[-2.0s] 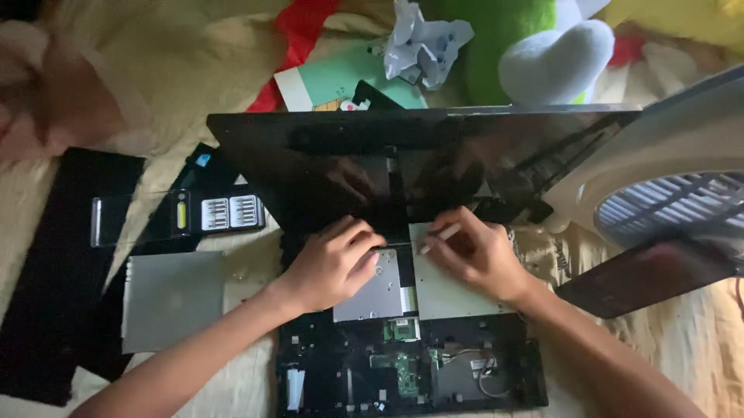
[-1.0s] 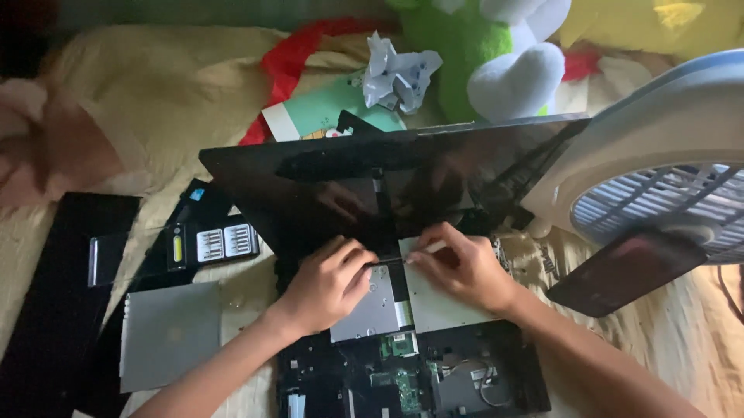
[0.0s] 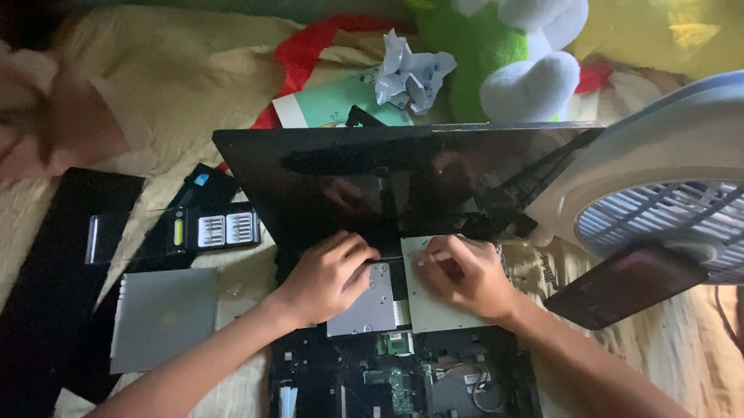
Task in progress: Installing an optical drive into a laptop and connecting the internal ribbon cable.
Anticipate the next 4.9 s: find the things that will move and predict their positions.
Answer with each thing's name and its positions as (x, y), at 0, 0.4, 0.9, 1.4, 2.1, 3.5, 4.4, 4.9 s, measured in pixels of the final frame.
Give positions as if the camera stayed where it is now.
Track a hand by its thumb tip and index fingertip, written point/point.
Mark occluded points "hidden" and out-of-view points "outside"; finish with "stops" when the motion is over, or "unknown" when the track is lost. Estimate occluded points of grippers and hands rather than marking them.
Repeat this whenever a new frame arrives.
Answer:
left hand: (369, 264)/(375, 260) (369, 265)/(373, 261) (369, 263)/(375, 259) (369, 265)/(380, 245) (367, 264)/(383, 248) (368, 266)/(381, 252) (366, 261)/(374, 266) (366, 262)/(374, 264)
right hand: (423, 263)/(420, 256) (426, 262)/(422, 253) (431, 265)/(429, 262) (434, 263)/(436, 252) (432, 264)/(431, 244) (427, 265)/(423, 254) stops

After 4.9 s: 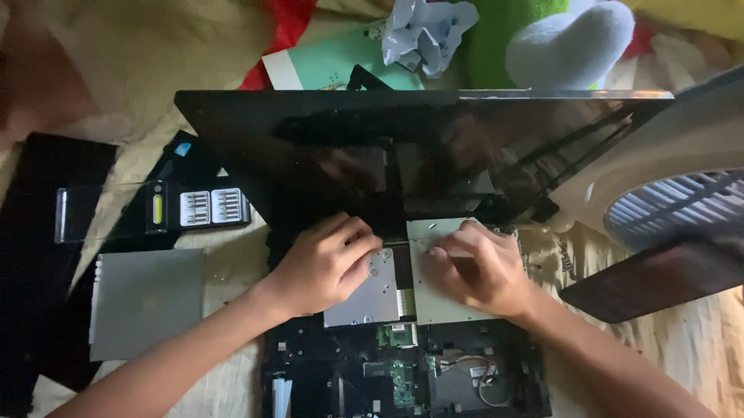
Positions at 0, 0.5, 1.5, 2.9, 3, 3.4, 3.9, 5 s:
left hand: (368, 248)/(376, 250) (367, 248)/(383, 242) (372, 248)/(378, 248) (368, 250)/(383, 236) (368, 251)/(377, 250) (367, 248)/(381, 242) (368, 247)/(376, 250) (369, 249)/(377, 248)

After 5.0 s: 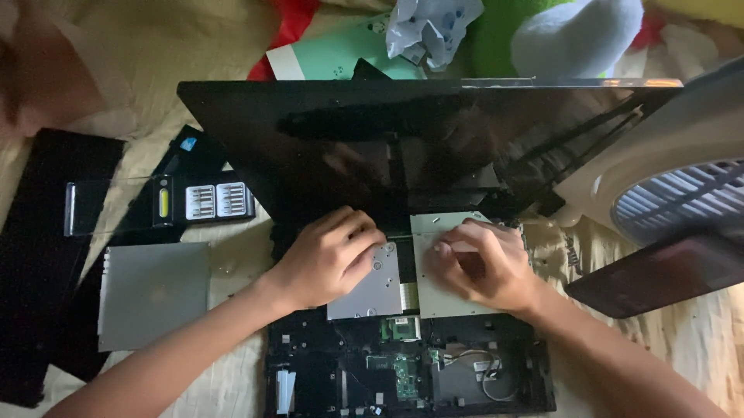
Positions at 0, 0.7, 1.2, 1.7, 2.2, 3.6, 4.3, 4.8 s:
right hand: (436, 249)/(435, 233) (434, 249)/(431, 234) (432, 249)/(429, 235) (427, 254)/(423, 240) (429, 255)/(426, 238) stops

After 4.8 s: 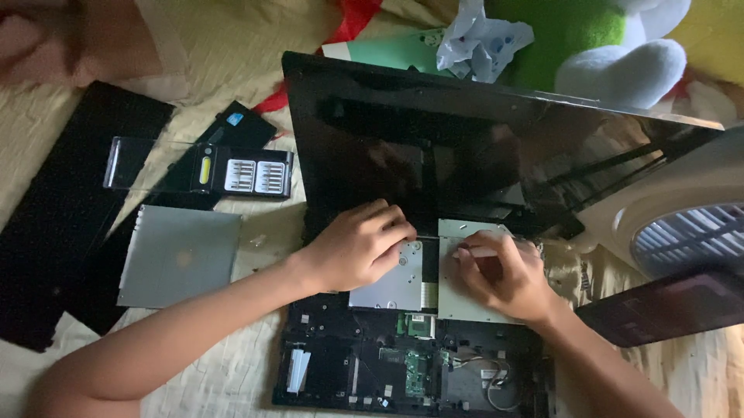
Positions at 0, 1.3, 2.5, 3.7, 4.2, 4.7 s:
silver and black optical drive: (437, 272) (437, 271) (456, 250) (398, 236) (337, 295) (348, 280)
small white screwdriver: (481, 251) (482, 252) (665, 309) hidden hidden (468, 305)
left hand: (398, 240)/(407, 242) (402, 242)/(412, 232) (395, 309)/(400, 242) (329, 291)/(334, 228) (273, 363)/(258, 288) (285, 375)/(271, 276)
right hand: (457, 261)/(460, 238) (459, 259)/(460, 237) (675, 287)/(711, 300) (596, 231)/(589, 220) (437, 372)/(435, 301) (470, 281)/(457, 268)

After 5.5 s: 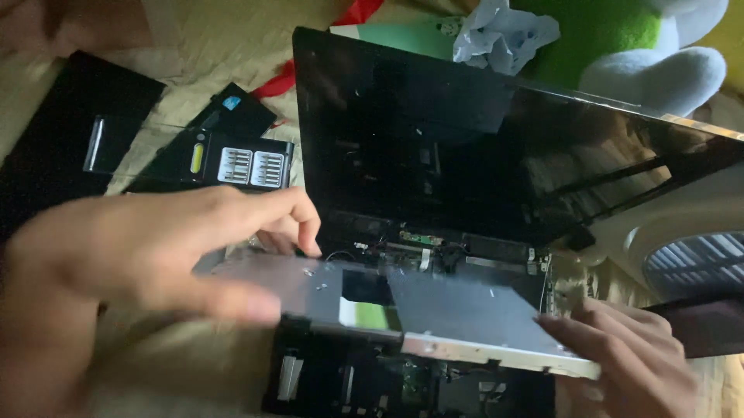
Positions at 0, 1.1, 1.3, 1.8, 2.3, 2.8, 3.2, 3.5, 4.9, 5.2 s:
silver and black optical drive: (395, 309) (394, 255) (405, 259) (420, 284) (410, 289) (415, 289) (427, 268) (423, 270) (411, 271) (410, 268)
small white screwdriver: (593, 392) (530, 243) (527, 241) (518, 255) (496, 262) (496, 263) (532, 263) (523, 265) (503, 273) (493, 277)
left hand: (274, 311)/(298, 260) (308, 225)/(330, 189) (328, 233)/(352, 200) (373, 262)/(389, 216) (374, 271)/(389, 225) (381, 269)/(392, 221) (379, 245)/(379, 213) (376, 250)/(376, 216) (372, 237)/(375, 218) (364, 239)/(376, 215)
right hand: (547, 346)/(537, 314) (505, 247)/(529, 280) (508, 242)/(537, 277) (503, 248)/(532, 293) (481, 258)/(498, 294) (479, 259)/(499, 291) (517, 256)/(529, 293) (508, 260)/(517, 294) (488, 266)/(488, 296) (481, 273)/(469, 297)

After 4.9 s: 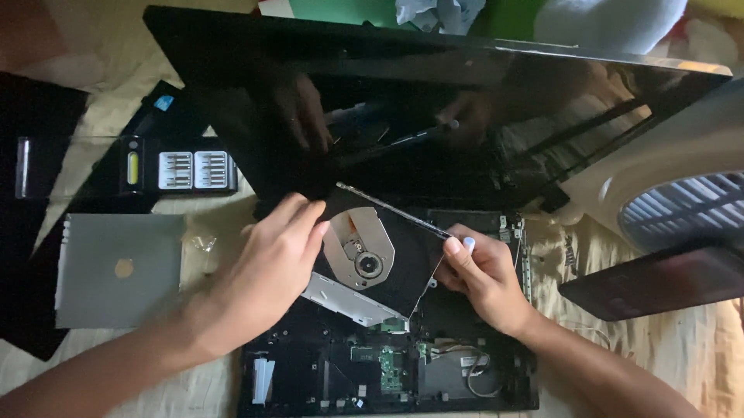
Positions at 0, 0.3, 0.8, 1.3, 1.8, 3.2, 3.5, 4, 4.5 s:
silver and black optical drive: (370, 255) (368, 253) (401, 296) (389, 345) (377, 322) (371, 332) (396, 287) (374, 293) (390, 312)
small white screwdriver: (467, 245) (458, 250) (457, 274) (459, 295) (439, 276) (424, 287) (493, 261) (466, 247) hidden
left hand: (323, 226)/(327, 205) (314, 229)/(321, 203) (372, 256)/(384, 244) (383, 292)/(370, 291) (360, 265)/(352, 282) (364, 272)/(353, 296) (361, 235)/(363, 178) (289, 241)/(399, 222) (371, 290)/(398, 262)
right hand: (450, 240)/(456, 270) (444, 248)/(437, 273) (434, 269)/(430, 281) (437, 285)/(451, 326) (419, 268)/(429, 304) (403, 279)/(418, 311) (477, 248)/(468, 282) (442, 240)/(444, 268) (420, 282)/(417, 258)

